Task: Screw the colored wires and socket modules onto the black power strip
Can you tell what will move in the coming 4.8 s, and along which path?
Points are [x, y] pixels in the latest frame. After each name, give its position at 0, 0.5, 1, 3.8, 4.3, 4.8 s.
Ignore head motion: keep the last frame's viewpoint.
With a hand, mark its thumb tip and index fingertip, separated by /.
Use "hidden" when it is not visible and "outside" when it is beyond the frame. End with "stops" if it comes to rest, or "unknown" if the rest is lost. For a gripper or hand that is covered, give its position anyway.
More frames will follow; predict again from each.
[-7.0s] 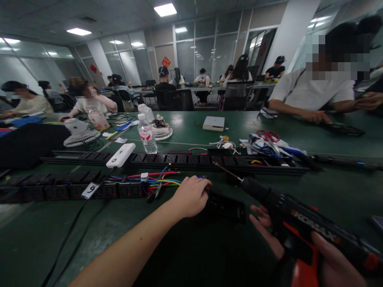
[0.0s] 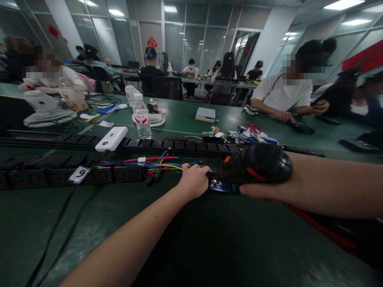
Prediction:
black and orange cordless drill: [259, 164] [257, 167] [256, 170] hidden [322, 178] [295, 189]
left hand: [204, 175]/[210, 175] [211, 176]/[210, 176] [221, 191]/[211, 179] [223, 191]/[211, 178] [223, 191]/[213, 175] [223, 190]/[213, 167]

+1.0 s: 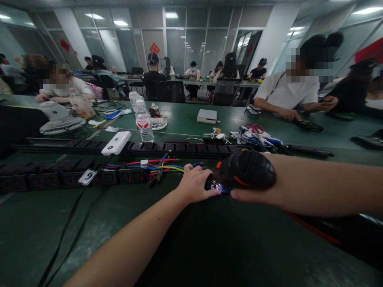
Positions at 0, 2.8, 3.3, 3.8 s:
black and orange cordless drill: [247, 171] hidden [313, 177] [295, 189]
left hand: [221, 191]/[211, 180] [222, 192]/[211, 179] [222, 192]/[213, 176] [222, 191]/[213, 169]

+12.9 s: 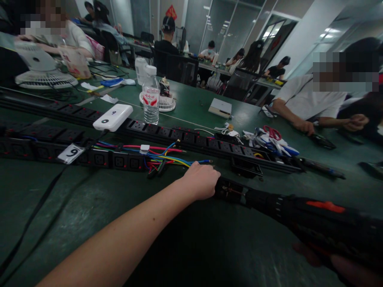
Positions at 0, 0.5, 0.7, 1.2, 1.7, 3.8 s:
left hand: [214, 183]/[214, 182] [214, 181]/[213, 182] [213, 181]/[214, 182] [214, 181]/[223, 179] stops

